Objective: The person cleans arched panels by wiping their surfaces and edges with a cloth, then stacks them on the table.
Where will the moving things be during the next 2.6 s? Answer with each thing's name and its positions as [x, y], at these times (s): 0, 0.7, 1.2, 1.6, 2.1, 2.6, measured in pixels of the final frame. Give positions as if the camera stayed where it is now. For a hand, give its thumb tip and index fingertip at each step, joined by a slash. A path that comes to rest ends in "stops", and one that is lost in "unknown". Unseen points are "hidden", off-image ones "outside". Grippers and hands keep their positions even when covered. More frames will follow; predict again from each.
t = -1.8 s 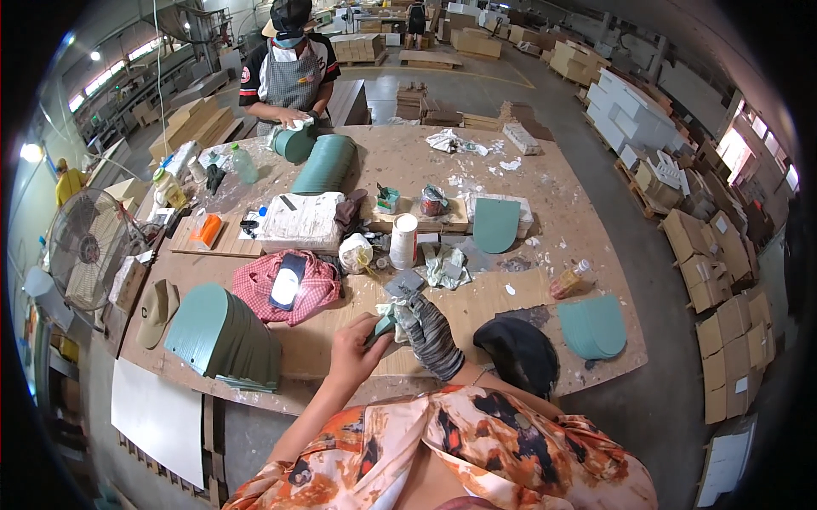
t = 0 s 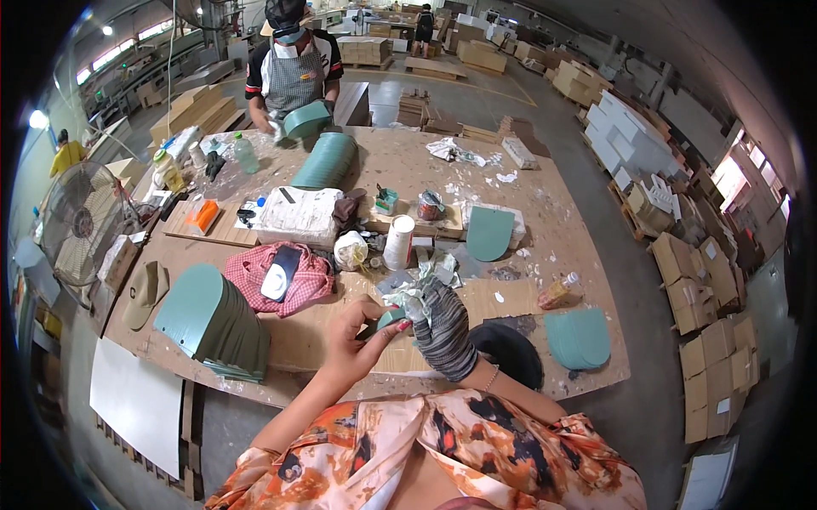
green arched panel: [383, 323] [385, 309] [399, 329] [372, 333] [364, 313] [358, 320]
stained white wiping cloth: [410, 303] [459, 298] [447, 287] [390, 319] [396, 286] [373, 294]
left hand: [398, 326]/[388, 321] [343, 304]/[331, 297] [361, 300]/[359, 304] [384, 347]/[375, 334] [365, 323]/[358, 311] [370, 329]/[369, 318]
right hand: [411, 310]/[411, 291] [477, 282]/[466, 270] [439, 295]/[436, 286] [386, 327]/[388, 302] [396, 295]/[404, 271] [379, 306]/[383, 279]

